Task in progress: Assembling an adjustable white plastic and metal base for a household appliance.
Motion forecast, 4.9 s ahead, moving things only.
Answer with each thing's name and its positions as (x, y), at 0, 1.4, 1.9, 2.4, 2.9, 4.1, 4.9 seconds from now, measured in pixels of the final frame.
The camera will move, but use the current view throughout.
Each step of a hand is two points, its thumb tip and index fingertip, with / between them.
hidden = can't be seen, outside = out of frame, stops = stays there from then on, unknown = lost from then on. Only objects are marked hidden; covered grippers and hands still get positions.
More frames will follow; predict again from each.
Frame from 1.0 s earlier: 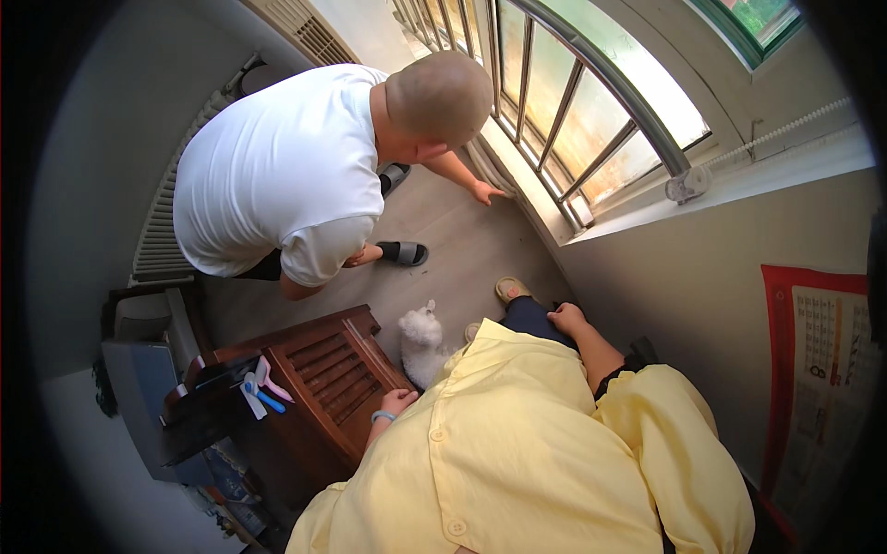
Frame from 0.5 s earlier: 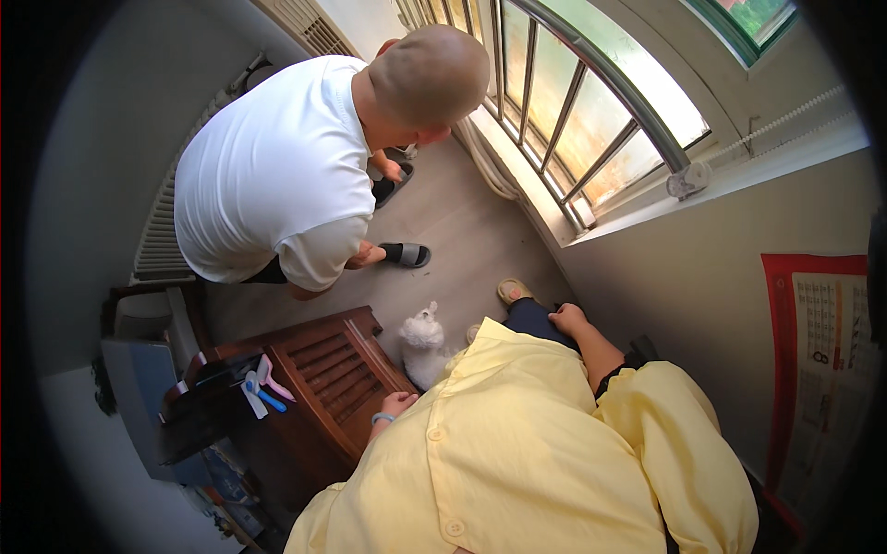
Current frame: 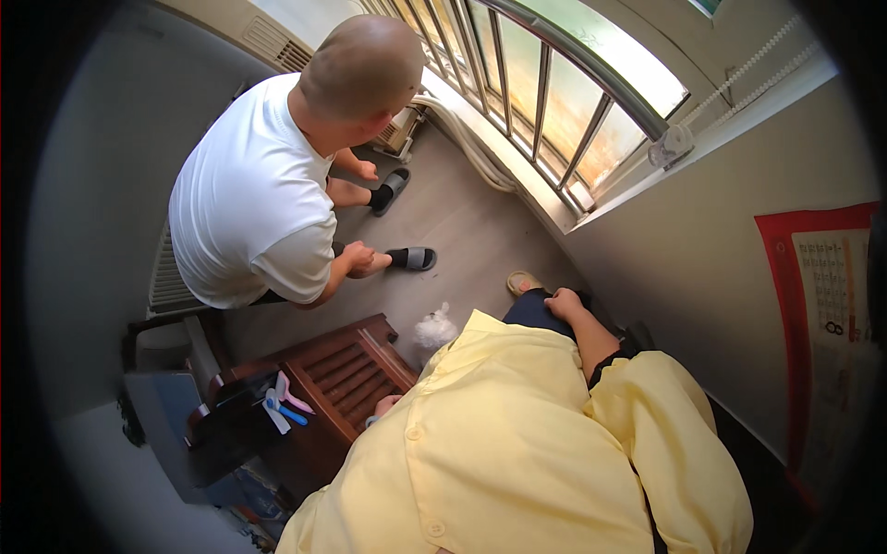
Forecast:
left hand: (408, 399)/(405, 399) (455, 389)/(456, 394) (463, 399)/(466, 407) (509, 423)/(511, 422) (519, 403)/(532, 402) (596, 434)/(609, 429) (638, 504)/(644, 501)
right hand: (546, 301)/(554, 301) (571, 293)/(581, 289) (564, 293)/(575, 285) (492, 283)/(500, 276) (444, 251)/(444, 245) (442, 406)/(438, 402) (454, 428)/(446, 421)

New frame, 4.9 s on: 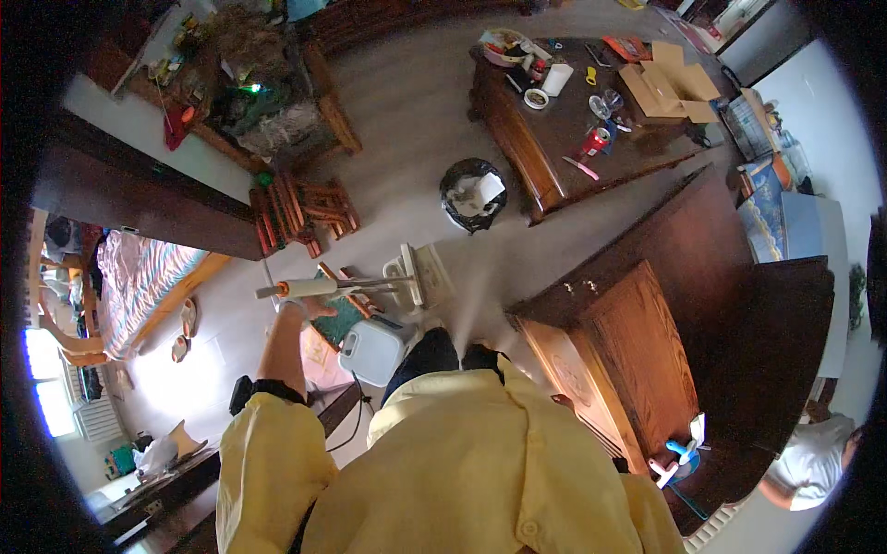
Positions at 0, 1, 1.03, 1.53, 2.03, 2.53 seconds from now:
long-handled broom and dustpan set: (371, 283) (342, 174) (342, 167) (358, 87) (397, 28) outside
left hand: (316, 319)/(310, 302) (301, 180)/(300, 188) (309, 167)/(308, 177) (335, 68)/(329, 73) outside outside
right hand: (531, 393)/(538, 393) (522, 292)/(523, 295) (522, 287)/(523, 291) (431, 134)/(431, 138) outside outside

